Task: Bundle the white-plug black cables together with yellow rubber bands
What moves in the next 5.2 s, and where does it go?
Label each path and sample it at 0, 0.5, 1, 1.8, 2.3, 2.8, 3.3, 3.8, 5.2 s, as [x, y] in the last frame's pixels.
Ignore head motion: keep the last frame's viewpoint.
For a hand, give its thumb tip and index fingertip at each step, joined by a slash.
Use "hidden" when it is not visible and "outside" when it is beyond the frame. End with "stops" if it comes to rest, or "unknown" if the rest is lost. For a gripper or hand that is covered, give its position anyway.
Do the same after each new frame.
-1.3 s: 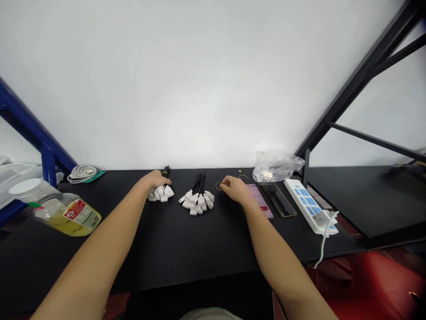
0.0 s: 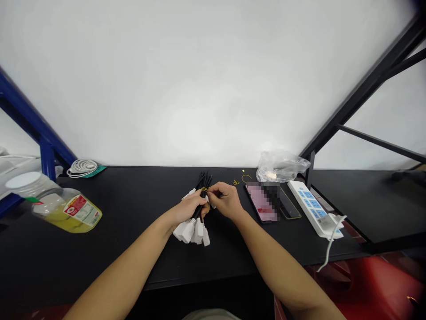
bunch of black cables with white plugs: [201, 187] [201, 187] [201, 187] [201, 187] [201, 187] [201, 187] [201, 187] [209, 195] [213, 197]
bunch of black cables with white plugs: [196, 216] [192, 219] [161, 194] [158, 188] stops
yellow rubber band: [206, 191] [233, 172] [221, 183] [228, 182] [226, 181] [223, 180] hidden hidden [227, 180]
left hand: [208, 201]/[211, 197] [206, 209]/[216, 200] [172, 185]/[171, 184] [193, 173]/[185, 168] [207, 189]/[203, 183] [207, 191]/[204, 185] [195, 188]/[195, 187] [204, 188]/[206, 185] [206, 216]/[207, 185]
right hand: [210, 193]/[209, 195] [232, 177]/[233, 179] [226, 184]/[228, 186] [231, 181]/[233, 183] [232, 180]/[232, 182] [221, 188]/[223, 183] [216, 185]/[216, 180] [213, 183]/[211, 181] [212, 189]/[216, 197]

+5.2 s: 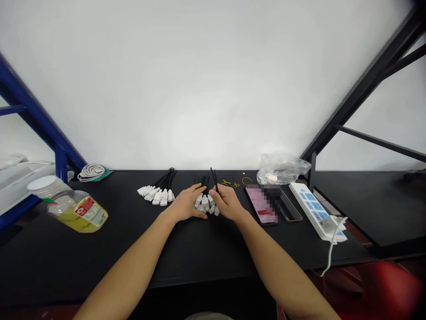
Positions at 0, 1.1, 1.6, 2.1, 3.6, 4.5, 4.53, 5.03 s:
left hand: [206, 218]/[207, 187] [189, 196]/[190, 191] [207, 203]/[204, 199] [200, 191]/[198, 187] [200, 201]/[200, 201] [208, 218]/[208, 206] [206, 216]/[205, 205] [195, 195]/[195, 191]
right hand: [210, 190]/[214, 199] [203, 200]/[204, 204] [205, 195]/[207, 202] [208, 196]/[209, 200] [206, 194]/[206, 198] [202, 201]/[205, 203] [202, 201]/[205, 203] [204, 198]/[204, 199]

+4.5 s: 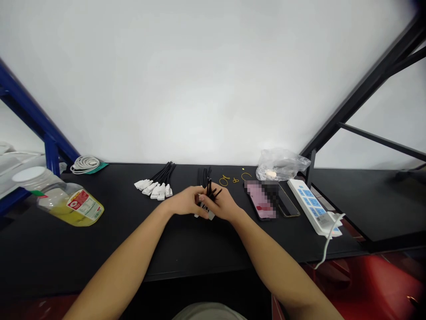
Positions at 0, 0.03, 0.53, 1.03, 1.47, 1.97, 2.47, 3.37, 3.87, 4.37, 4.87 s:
bunch of black cables with white plugs: [208, 196] [208, 197] [207, 196] [209, 197] [207, 197] [207, 197] [207, 198] [203, 199] [200, 195] stops
left hand: [207, 213]/[208, 201] [205, 211]/[205, 200] [194, 190]/[193, 186] [204, 212]/[202, 208] [198, 192]/[197, 187] [196, 196]/[199, 195] unknown
right hand: [201, 196]/[205, 199] [202, 196]/[205, 198] [204, 193]/[203, 194] [202, 194]/[202, 198] [203, 193]/[204, 197] [202, 192]/[201, 189] [198, 200]/[202, 200] [216, 178]/[218, 183] [210, 187]/[211, 192] [213, 188]/[213, 190] [209, 205]/[213, 203]

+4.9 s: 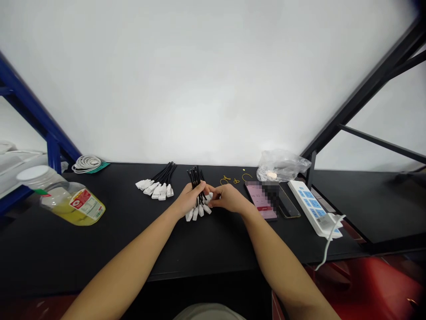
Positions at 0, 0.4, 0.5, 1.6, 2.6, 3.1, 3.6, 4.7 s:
left hand: [206, 180]/[208, 194] [213, 189]/[210, 201] [211, 186]/[208, 200] [212, 187]/[207, 203] [210, 186]/[214, 192] [208, 183]/[211, 193] [214, 190]/[207, 199] [203, 177]/[203, 194]
right hand: [209, 205]/[213, 204] [215, 189]/[214, 190] [214, 190]/[214, 192] [216, 189]/[215, 191] [209, 205]/[211, 202] [207, 213]/[210, 209] [215, 190]/[215, 191] [211, 193]/[207, 192]

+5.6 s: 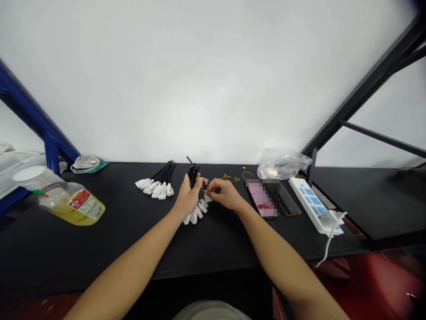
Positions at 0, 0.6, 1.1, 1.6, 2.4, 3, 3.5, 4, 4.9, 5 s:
yellow rubber band: [225, 180] [225, 180] [225, 180] [225, 180] [225, 180] [225, 180] [223, 180] [221, 180] [213, 184] [212, 187]
left hand: [202, 177]/[201, 175] [211, 186]/[209, 193] [204, 180]/[204, 189] [206, 180]/[204, 179] [204, 179]/[202, 192] [202, 176]/[199, 196] [205, 179]/[198, 194] [208, 181]/[201, 192] [212, 188]/[211, 189] [209, 186]/[207, 191]
right hand: [208, 194]/[210, 194] [203, 189]/[197, 186] [208, 178]/[210, 175] [208, 192]/[209, 195] [195, 222]/[193, 192] [195, 222]/[195, 191] [219, 183]/[222, 175] [221, 187]/[220, 184] [216, 184]/[216, 186] [218, 183]/[215, 183]

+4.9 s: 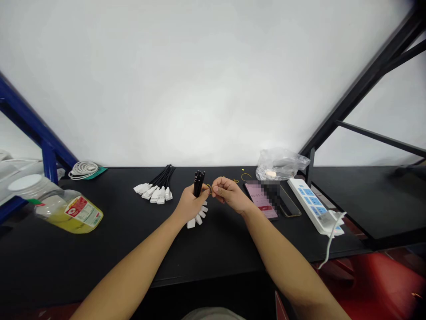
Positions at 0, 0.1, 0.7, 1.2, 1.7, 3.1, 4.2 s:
bunch of black cables with white plugs: [197, 198] [197, 198] [205, 199] [197, 197] [201, 200] [195, 198] [207, 202]
yellow rubber band: [210, 188] [209, 191] [220, 186] [202, 198] [214, 190] [203, 193] [211, 188]
left hand: [210, 191]/[209, 192] [207, 189]/[205, 194] [214, 200]/[213, 200] [207, 187]/[204, 191] [212, 193]/[210, 195] [201, 178]/[199, 186] [215, 197]/[214, 193]
right hand: [214, 187]/[214, 189] [216, 186]/[213, 186] [215, 198]/[217, 164] [200, 219]/[209, 218] [222, 177]/[229, 189] [209, 198]/[220, 206] [206, 195]/[209, 194]

